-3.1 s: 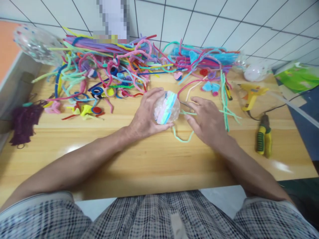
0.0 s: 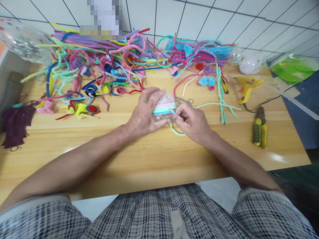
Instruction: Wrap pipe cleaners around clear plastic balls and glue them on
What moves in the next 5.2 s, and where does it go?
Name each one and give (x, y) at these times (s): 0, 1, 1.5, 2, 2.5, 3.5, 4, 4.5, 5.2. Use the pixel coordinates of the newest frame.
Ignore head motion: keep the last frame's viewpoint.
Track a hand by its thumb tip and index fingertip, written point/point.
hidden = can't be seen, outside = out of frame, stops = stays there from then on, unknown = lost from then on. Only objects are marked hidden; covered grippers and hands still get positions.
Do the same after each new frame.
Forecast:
clear plastic ball: (165, 108) (154, 95) (161, 102) (159, 100) (161, 101) (156, 93) (166, 106) (166, 108) (176, 108)
light blue pipe cleaner: (165, 112) (167, 120) (187, 119) (166, 98) (178, 84) (189, 93) stops
mint green pipe cleaner: (164, 110) (155, 92) (167, 103) (164, 103) (168, 101) (158, 93) (166, 107) (166, 111) (177, 111)
mint green pipe cleaner: (164, 108) (153, 90) (165, 103) (163, 103) (167, 101) (156, 92) (165, 105) (165, 109) (175, 107)
pale pink pipe cleaner: (164, 105) (151, 89) (163, 103) (161, 103) (165, 101) (152, 92) (163, 102) (164, 106) (174, 104)
left hand: (171, 123)/(163, 92) (158, 105)/(150, 80) (166, 128)/(161, 88) (168, 123)/(155, 84) (168, 125)/(154, 86) (163, 113)/(147, 79) (168, 132)/(162, 88) (170, 128)/(167, 92) (175, 119)/(173, 93)
right hand: (174, 116)/(179, 120) (168, 112)/(184, 120) (214, 78)/(212, 95) (168, 119)/(174, 94) (166, 117)/(170, 104) (181, 108)/(182, 103) (166, 120)/(173, 98) (167, 120)/(176, 107) (174, 117)/(178, 110)

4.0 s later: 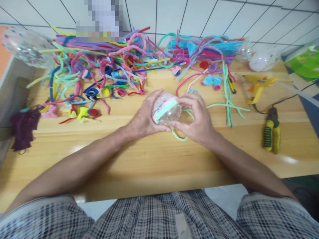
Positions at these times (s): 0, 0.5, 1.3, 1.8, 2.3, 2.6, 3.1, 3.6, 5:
clear plastic ball: (166, 110) (167, 111) (178, 111) (177, 112) (167, 114) (166, 112) (160, 105) (163, 103) (166, 107)
mint green pipe cleaner: (166, 110) (167, 114) (185, 112) (185, 115) (172, 121) (169, 127) (164, 138) (185, 113) (191, 105)
mint green pipe cleaner: (165, 108) (166, 112) (177, 110) (177, 115) (166, 119) (168, 119) (158, 104) (167, 103) (166, 105)
pale pink pipe cleaner: (164, 106) (165, 109) (175, 107) (175, 110) (165, 116) (166, 117) (155, 104) (164, 103) (162, 106)
left hand: (170, 136)/(163, 91) (171, 132)/(168, 95) (177, 122)/(174, 94) (177, 125)/(175, 98) (174, 136)/(171, 97) (174, 128)/(170, 99) (167, 116)/(155, 86) (173, 126)/(162, 90) (169, 131)/(158, 89)
right hand: (166, 124)/(174, 101) (169, 123)/(177, 111) (175, 120)/(180, 113) unknown

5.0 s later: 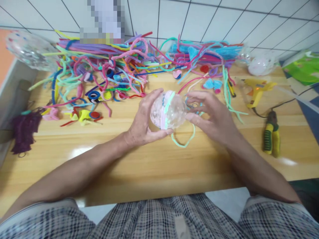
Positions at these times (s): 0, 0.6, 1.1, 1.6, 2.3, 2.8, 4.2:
clear plastic ball: (168, 111) (170, 115) (171, 119) (170, 118) (170, 118) (168, 115) (156, 100)
mint green pipe cleaner: (192, 108) (201, 101) stops
mint green pipe cleaner: (167, 108) (169, 116) (171, 120) (172, 119) (172, 122) (173, 118) (173, 139)
pale pink pipe cleaner: (164, 110) (168, 112) (170, 117) (170, 115) (171, 119) (169, 113) (147, 98)
left hand: (171, 135)/(161, 93) (172, 139)/(168, 98) (171, 141)/(175, 103) (172, 140)/(174, 100) (174, 138)/(173, 106) (173, 137)/(171, 100) (159, 107)/(151, 87)
right hand: (183, 115)/(183, 98) (176, 126)/(178, 109) (177, 130)/(186, 116) (176, 130)/(186, 121) (177, 128)/(184, 124) (182, 120)/(185, 121) (174, 161)/(193, 177)

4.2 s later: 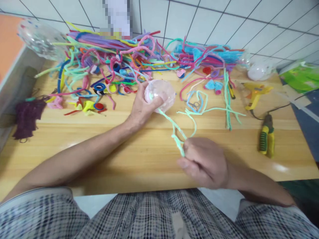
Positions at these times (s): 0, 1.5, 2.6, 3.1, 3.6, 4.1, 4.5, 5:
clear plastic ball: (160, 96) (166, 101) (171, 106) (171, 103) (166, 89) (171, 110) (171, 108) (169, 112)
mint green pipe cleaner: (175, 133) (235, 129) stops
pale pink pipe cleaner: (152, 93) (168, 101) (176, 106) (173, 101) (181, 104) (202, 96) (210, 103) (209, 114)
left hand: (163, 102)/(156, 83) (173, 116)/(164, 86) (171, 121)/(171, 90) (170, 113)/(167, 90) (151, 80)/(169, 85) (159, 113)/(176, 98) (168, 119)/(167, 91) (172, 123)/(173, 97)
right hand: (177, 151)/(194, 166) (215, 91)/(224, 95) (174, 120)/(174, 121) (168, 135)/(171, 136) (168, 127)/(171, 128) (200, 92)/(188, 99) (202, 98)/(189, 103) (189, 108)/(182, 111)

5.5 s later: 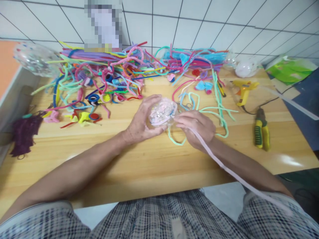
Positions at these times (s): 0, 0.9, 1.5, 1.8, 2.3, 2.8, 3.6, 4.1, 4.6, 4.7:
clear plastic ball: (163, 114) (166, 118) (166, 119) (166, 119) (165, 118) (168, 119) (168, 123) (166, 121) (166, 117) (168, 113)
pale pink pipe cleaner: (219, 163) (223, 103) (229, 109) (200, 99) (212, 93) (204, 97) (200, 99) (194, 100) (193, 101) (197, 101)
left hand: (166, 129)/(161, 99) (168, 132)/(169, 107) (169, 134)/(170, 107) (169, 135)/(168, 107) (169, 134)/(167, 106) (167, 134)/(170, 103) (169, 128)/(167, 109) (168, 124)/(170, 107) (165, 114)/(162, 104) (166, 119)/(160, 99)
right hand: (175, 124)/(170, 123) (173, 110)/(175, 115) (172, 114)/(176, 116) (173, 110)/(176, 113) (172, 111)/(175, 110) (173, 108)/(176, 110) (171, 112)/(174, 113) (172, 108)/(174, 109) (175, 106)/(178, 108) (177, 103)/(180, 106)

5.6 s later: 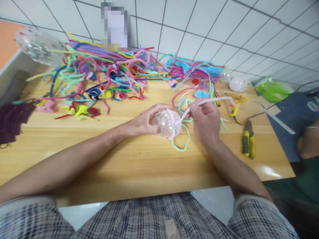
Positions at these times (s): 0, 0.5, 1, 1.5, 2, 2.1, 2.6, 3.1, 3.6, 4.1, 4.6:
pale pink pipe cleaner: (204, 101) (223, 128) (223, 126) (219, 111) (198, 104) (194, 105) (206, 101) (192, 92) (186, 93) (181, 89) (194, 88)
left hand: (166, 132)/(170, 110) (163, 127)/(168, 107) (169, 139)/(169, 109) (167, 141)/(175, 113) (165, 141)/(175, 109) (164, 142)/(176, 110) (172, 132)/(170, 112) (169, 133)/(170, 108) (168, 133)/(169, 109) (169, 133)/(169, 107) (167, 131)/(167, 106)
right hand: (188, 102)/(190, 107) (174, 118)/(177, 121) (172, 121)/(176, 123) (172, 121)/(177, 122) (174, 118)/(177, 117) (174, 118)/(176, 118) (169, 119)/(174, 118) (170, 111)/(173, 109) (167, 109)/(172, 108) (167, 107)/(172, 109) (171, 105)/(172, 106)

